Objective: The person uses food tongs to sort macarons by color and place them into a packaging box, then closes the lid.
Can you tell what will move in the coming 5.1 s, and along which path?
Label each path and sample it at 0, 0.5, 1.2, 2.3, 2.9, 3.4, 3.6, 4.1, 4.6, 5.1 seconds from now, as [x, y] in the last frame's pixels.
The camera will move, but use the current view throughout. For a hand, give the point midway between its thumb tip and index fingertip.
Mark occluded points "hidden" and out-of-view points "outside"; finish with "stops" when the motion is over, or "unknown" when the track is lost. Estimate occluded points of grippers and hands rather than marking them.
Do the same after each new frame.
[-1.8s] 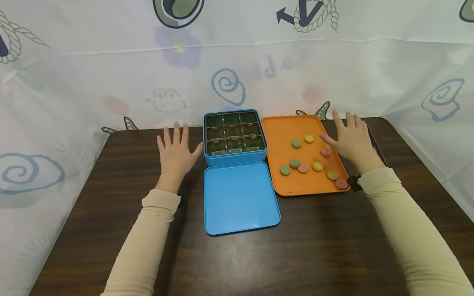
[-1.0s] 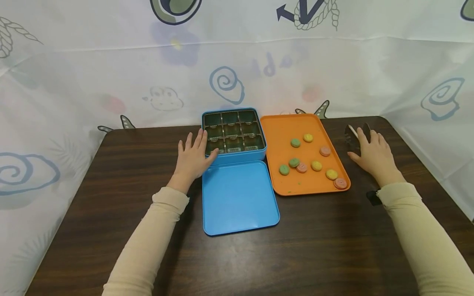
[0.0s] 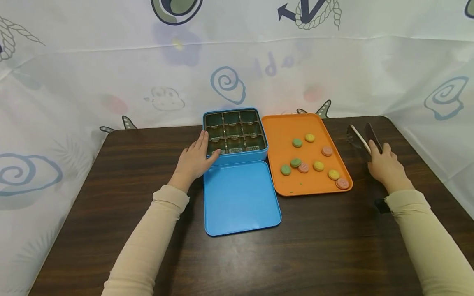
metal food tongs: [370, 145] [370, 146] [372, 144] [349, 135] [333, 138] [327, 140] [328, 140] [328, 140] [328, 138] [324, 128]
right hand: [364, 151] [367, 152] [375, 152] [349, 141] [333, 144] [329, 147] [328, 147] [329, 147] [330, 144] [325, 134]

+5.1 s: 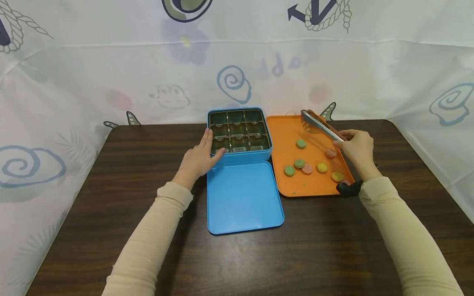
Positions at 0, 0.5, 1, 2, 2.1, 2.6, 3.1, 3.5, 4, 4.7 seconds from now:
metal food tongs: [330, 130] [307, 116] [283, 114] [275, 117] [276, 118] [291, 121] [318, 128] [334, 142] [347, 148] [349, 154]
right hand: [330, 136] [309, 123] [285, 120] [276, 123] [277, 124] [291, 130] [320, 136] [336, 149] [349, 157] [352, 161]

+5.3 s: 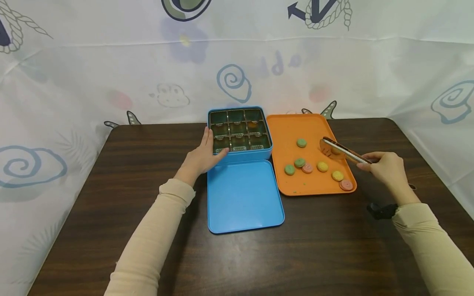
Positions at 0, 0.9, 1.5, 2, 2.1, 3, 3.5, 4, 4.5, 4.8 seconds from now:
metal food tongs: [348, 153] [331, 138] [299, 125] [282, 124] [281, 125] [284, 127] [308, 130] [320, 138] [319, 143] [318, 143]
pink macaron: [330, 150] [311, 136] [278, 124] [261, 124] [257, 133] stops
right hand: [352, 160] [335, 146] [303, 131] [285, 129] [283, 130] [287, 132] [311, 138] [323, 146] [322, 150] [322, 151]

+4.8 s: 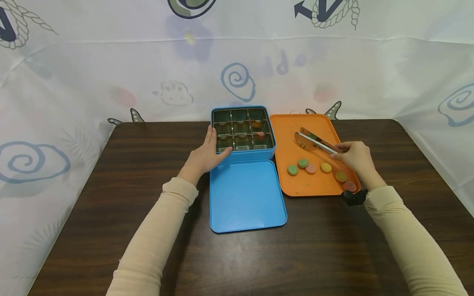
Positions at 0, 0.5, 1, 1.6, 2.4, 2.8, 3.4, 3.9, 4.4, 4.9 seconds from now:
metal food tongs: [322, 144] [323, 143] [324, 142] [323, 137] [297, 133] [286, 137] [285, 137] [295, 135] [317, 146] [328, 158]
green macaron: [304, 144] [304, 144] [303, 141] [301, 134] [275, 131] [269, 137] [260, 145] stops
right hand: [326, 152] [326, 152] [327, 151] [326, 145] [303, 141] [292, 144] [291, 146] [300, 144] [322, 154] [332, 166]

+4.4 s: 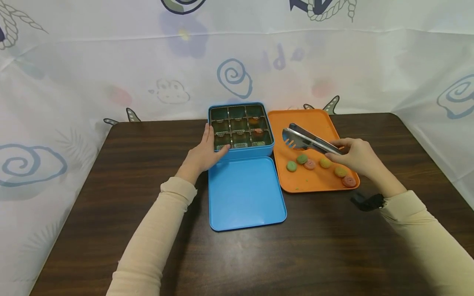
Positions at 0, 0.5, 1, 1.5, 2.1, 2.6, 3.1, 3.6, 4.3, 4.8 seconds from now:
metal food tongs: [315, 142] [326, 154] [325, 157] [326, 156] [328, 145] [316, 128] [292, 112] [268, 107] [256, 111] [270, 106]
green macaron: [301, 160] [301, 160] [301, 160] [302, 155] [304, 143] hidden hidden hidden [235, 116] [237, 122]
right hand: [320, 150] [331, 162] [330, 164] [331, 163] [331, 154] [319, 136] [296, 121] [272, 116] [260, 118] [273, 116]

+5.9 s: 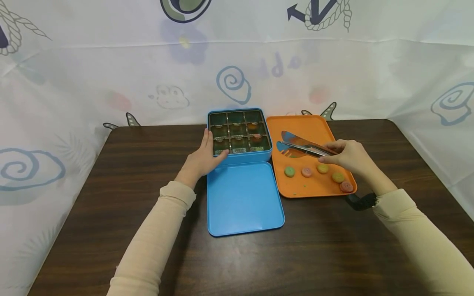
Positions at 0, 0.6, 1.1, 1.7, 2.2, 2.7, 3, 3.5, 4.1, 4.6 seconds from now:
metal food tongs: [310, 147] [311, 163] [310, 165] [309, 165] [313, 158] [315, 142] [309, 131] [285, 123] [259, 127] [256, 125]
green macaron: [290, 172] [290, 172] [290, 172] [289, 169] [293, 161] [295, 142] [289, 130] [267, 123] [242, 127] [237, 134]
right hand: [313, 152] [315, 166] [314, 169] [315, 170] [319, 164] [320, 149] [312, 139] [288, 130] [264, 133] [261, 134]

